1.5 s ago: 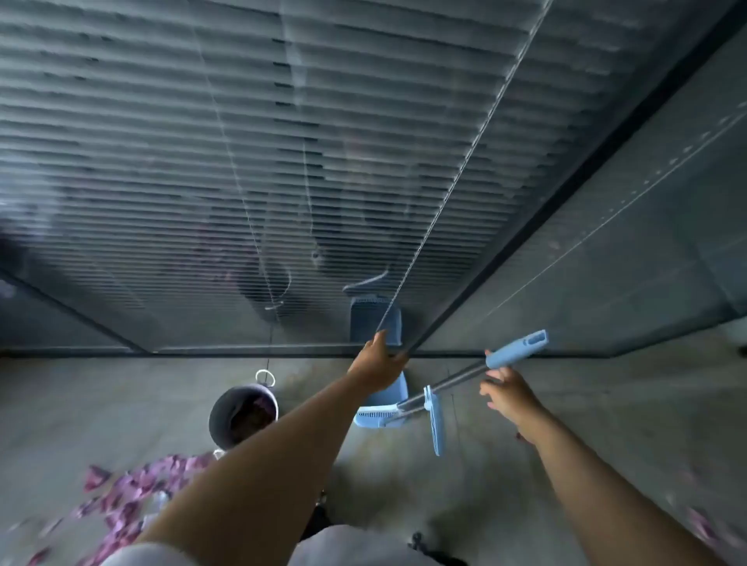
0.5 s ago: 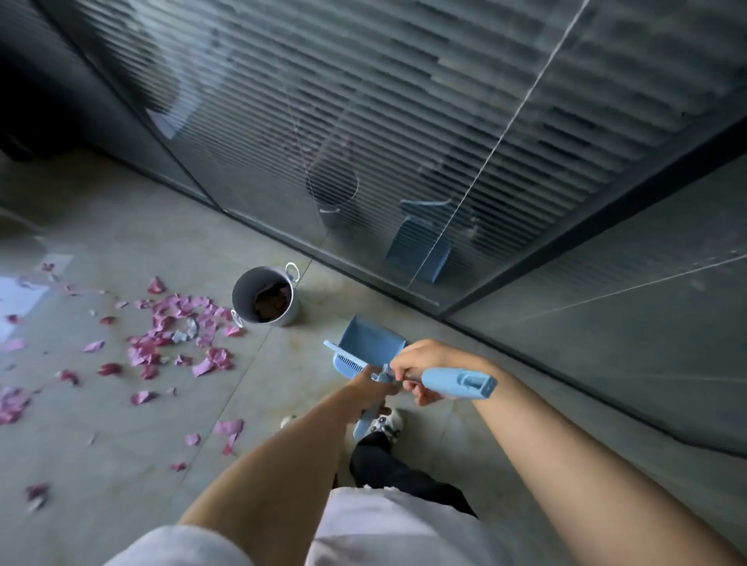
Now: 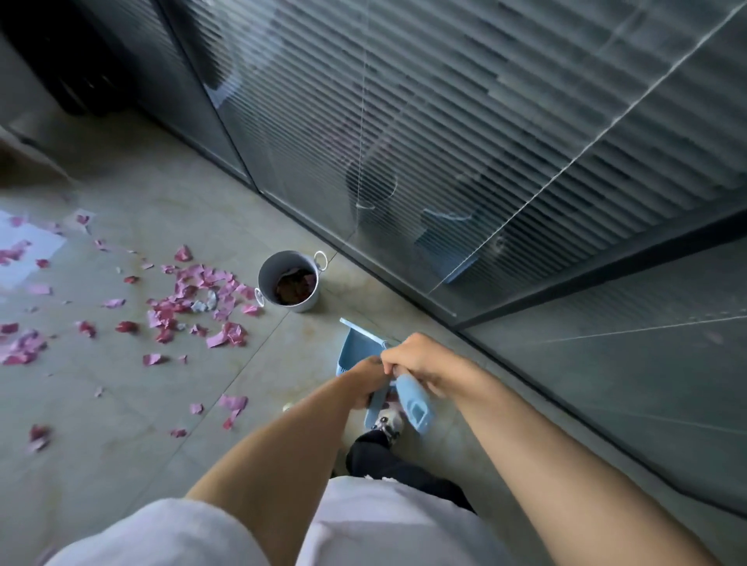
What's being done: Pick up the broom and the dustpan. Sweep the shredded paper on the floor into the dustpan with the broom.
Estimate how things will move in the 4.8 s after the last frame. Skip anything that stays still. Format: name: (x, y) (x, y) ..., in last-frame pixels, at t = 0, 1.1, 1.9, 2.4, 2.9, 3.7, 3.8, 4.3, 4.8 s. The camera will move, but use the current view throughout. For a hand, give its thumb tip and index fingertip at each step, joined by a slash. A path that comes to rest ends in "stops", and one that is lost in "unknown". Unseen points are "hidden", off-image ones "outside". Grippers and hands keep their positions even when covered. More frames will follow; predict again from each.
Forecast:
blue broom with metal handle: (394, 364) (28, 353) outside outside outside outside outside outside outside
blue long-handled dustpan: (361, 356) (104, 468) outside outside outside outside outside outside outside
pink shredded paper: (26, 321) (26, 321) (26, 321) (26, 321) (26, 321) outside outside outside outside
left hand: (398, 379)/(399, 379) (58, 425)/(46, 435) outside outside outside outside outside outside outside
right hand: (388, 369)/(393, 370) (57, 354)/(42, 354) (45, 289)/(26, 297) outside outside outside outside outside outside

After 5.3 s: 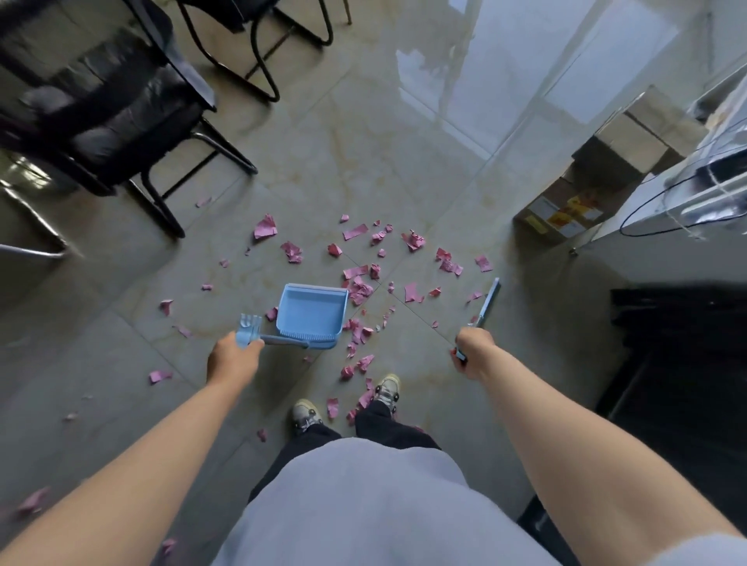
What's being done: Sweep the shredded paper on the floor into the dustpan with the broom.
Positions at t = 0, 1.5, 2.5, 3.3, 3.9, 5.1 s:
blue broom with metal handle: (481, 317) (511, 342) (353, 309) (334, 241) (241, 272) (119, 222)
blue long-handled dustpan: (310, 316) (321, 314) (268, 343) (208, 362) (154, 358) (22, 319)
pink shredded paper: (362, 284) (382, 282) (343, 315) (287, 320) (289, 316) (287, 306)
left hand: (257, 341)/(252, 346) (264, 328)/(260, 331) (215, 367)/(212, 368) (151, 422)/(150, 426) (104, 399)/(107, 401) (6, 364)/(1, 371)
right hand: (459, 340)/(458, 333) (482, 349)/(484, 342) (379, 331)/(379, 326) (350, 262)/(342, 257) (276, 270)/(277, 279) (151, 216)/(168, 218)

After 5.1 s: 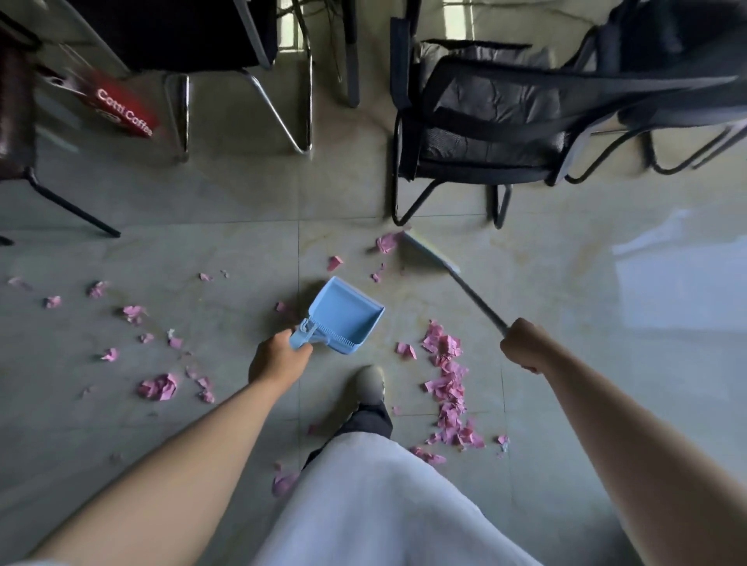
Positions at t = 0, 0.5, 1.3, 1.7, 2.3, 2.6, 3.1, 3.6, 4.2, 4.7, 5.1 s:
blue broom with metal handle: (473, 295) (451, 291) (418, 339) (510, 444) (489, 413) (446, 386) (479, 460) (389, 445) (492, 512) (427, 390) (417, 361)
blue long-handled dustpan: (342, 315) (338, 329) (287, 374) (310, 428) (327, 451) (300, 469) (306, 450) (275, 461) (338, 440) (334, 341) (345, 287)
pink shredded paper: (447, 383) (447, 383) (447, 383) (468, 435) (490, 542) (490, 542) (490, 542) (490, 542) (516, 548) (450, 382) (450, 382)
left hand: (305, 345)/(301, 353) (307, 340)/(308, 342) (227, 402)/(226, 407) (268, 451)/(262, 445) (265, 484)/(256, 480) (230, 510)/(219, 512) (255, 470)/(244, 466) (219, 484)/(211, 480) (284, 433)/(273, 422) (288, 336)/(284, 330) (314, 281)/(308, 278)
right hand: (518, 338)/(517, 337) (521, 339)/(520, 343) (492, 367)/(481, 354) (586, 490)/(570, 466) (545, 458)/(537, 435) (501, 434)/(499, 415) (559, 476)/(567, 500) (448, 475)/(451, 491) (560, 555)/(552, 561) (474, 440)/(473, 437) (453, 442)/(449, 448)

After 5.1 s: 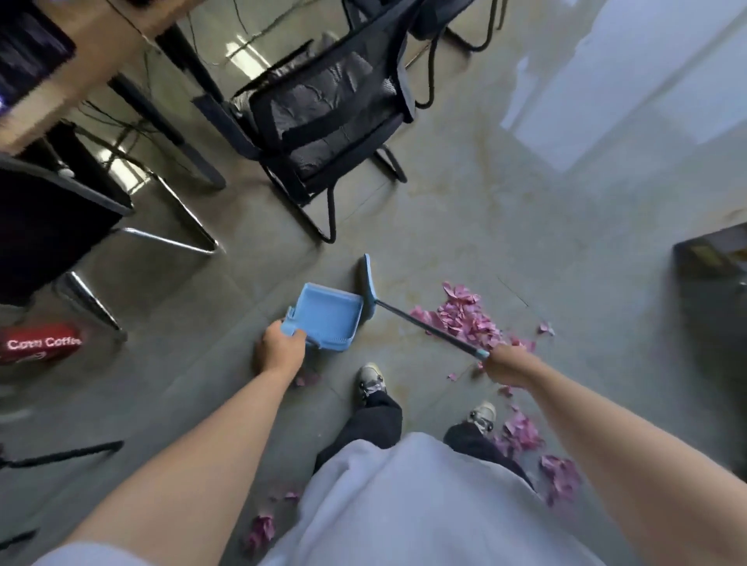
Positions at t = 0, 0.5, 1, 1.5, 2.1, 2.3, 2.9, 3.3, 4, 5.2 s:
blue broom with metal handle: (423, 326) (529, 407) (612, 443) (629, 453) (560, 449) (555, 455) (577, 493) (527, 463) (523, 475) (474, 460)
blue long-handled dustpan: (324, 316) (410, 325) (445, 352) (465, 375) (499, 374) (498, 374) (484, 369) (488, 370) (493, 386) (466, 391)
pink shredded paper: (462, 317) (532, 364) (556, 394) (556, 394) (533, 388) (524, 390) (490, 382) (501, 391) (488, 389) (465, 395)
left hand: (298, 331)/(292, 333) (375, 312)/(367, 311) (413, 340)/(406, 338) (437, 353)/(433, 346) (470, 364)/(467, 357) (472, 361)/(469, 354) (448, 353)/(445, 348) (461, 360)/(459, 358) (466, 358)/(463, 353) (445, 368)/(447, 365)
right hand: (495, 358)/(498, 366) (572, 482)/(571, 491) (625, 546)/(630, 554) (621, 509)/(613, 515) (573, 529)/(565, 532) (579, 539)/(567, 541) outside (505, 529)/(490, 536) outside/(476, 558) (452, 552)/(453, 552)

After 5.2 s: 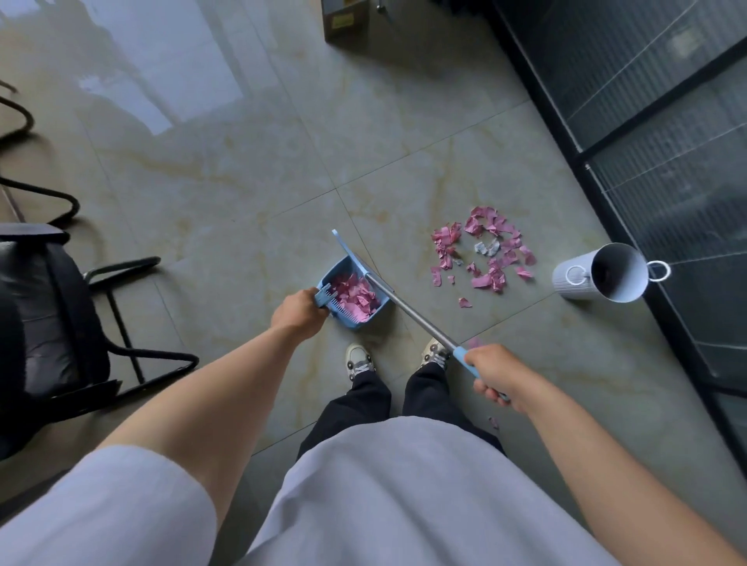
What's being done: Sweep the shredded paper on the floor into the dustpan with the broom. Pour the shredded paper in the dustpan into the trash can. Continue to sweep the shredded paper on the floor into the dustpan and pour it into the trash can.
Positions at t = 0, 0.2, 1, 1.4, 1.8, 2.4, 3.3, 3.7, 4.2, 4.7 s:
blue broom with metal handle: (409, 310) (433, 303) (610, 351) (701, 436) (722, 459) (727, 476) (730, 491) (727, 492) (743, 487) (720, 437)
blue long-handled dustpan: (351, 294) (363, 289) (549, 298) (715, 308) outside outside outside outside outside outside
pink shredded paper: (355, 296) (363, 292) (527, 293) (676, 303) outside outside outside (609, 277) stops
left hand: (322, 309)/(323, 304) (336, 309)/(337, 305) (558, 255)/(553, 278) (735, 288)/(711, 315) outside outside/(738, 383) (724, 425)/(706, 387) (715, 424)/(702, 389) (737, 422)/(716, 384) outside/(709, 345)
right hand: (471, 361)/(478, 356) (495, 366)/(486, 355) (619, 418)/(617, 438) (690, 495)/(685, 502) (707, 517)/(695, 517) (694, 524)/(693, 536) (701, 534)/(698, 555) (701, 532)/(693, 554) (726, 535)/(719, 551) (716, 484)/(693, 487)

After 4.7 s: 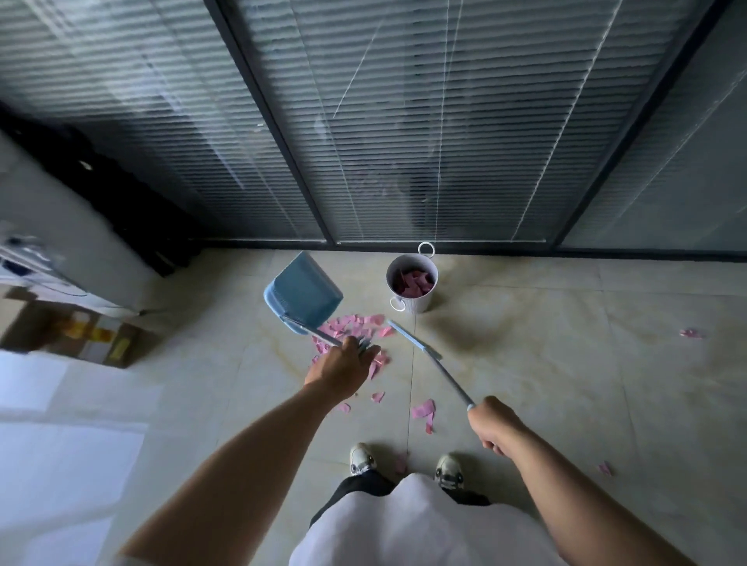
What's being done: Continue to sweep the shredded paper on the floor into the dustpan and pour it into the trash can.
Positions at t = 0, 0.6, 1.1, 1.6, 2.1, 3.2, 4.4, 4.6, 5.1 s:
blue broom with metal handle: (447, 376) (347, 342) (278, 361) (271, 334) (268, 372) (245, 386) (190, 389) (179, 384) (187, 383)
blue long-handled dustpan: (302, 294) (197, 348) (167, 367) (188, 381) (188, 414) (153, 355) (182, 345) (187, 345) (193, 345)
pink and white shredded paper: (349, 341) (349, 341) (299, 359) (297, 360) (286, 381) (208, 352) (199, 344) (188, 341) (218, 348)
left hand: (375, 344)/(362, 355) (232, 357)/(232, 364) (183, 359)/(187, 365) (161, 383)/(167, 386) (143, 423)/(148, 420) (132, 345)/(139, 349) (166, 335)/(170, 337) (173, 335)/(178, 336) (169, 344)/(179, 343)
right hand: (476, 407)/(477, 422) (371, 375)/(368, 390) (296, 393)/(313, 386) (276, 369)/(287, 371) (289, 402)/(297, 398) (226, 437)/(232, 450) (156, 432)/(176, 437) (149, 430)/(170, 433) (159, 430)/(180, 430)

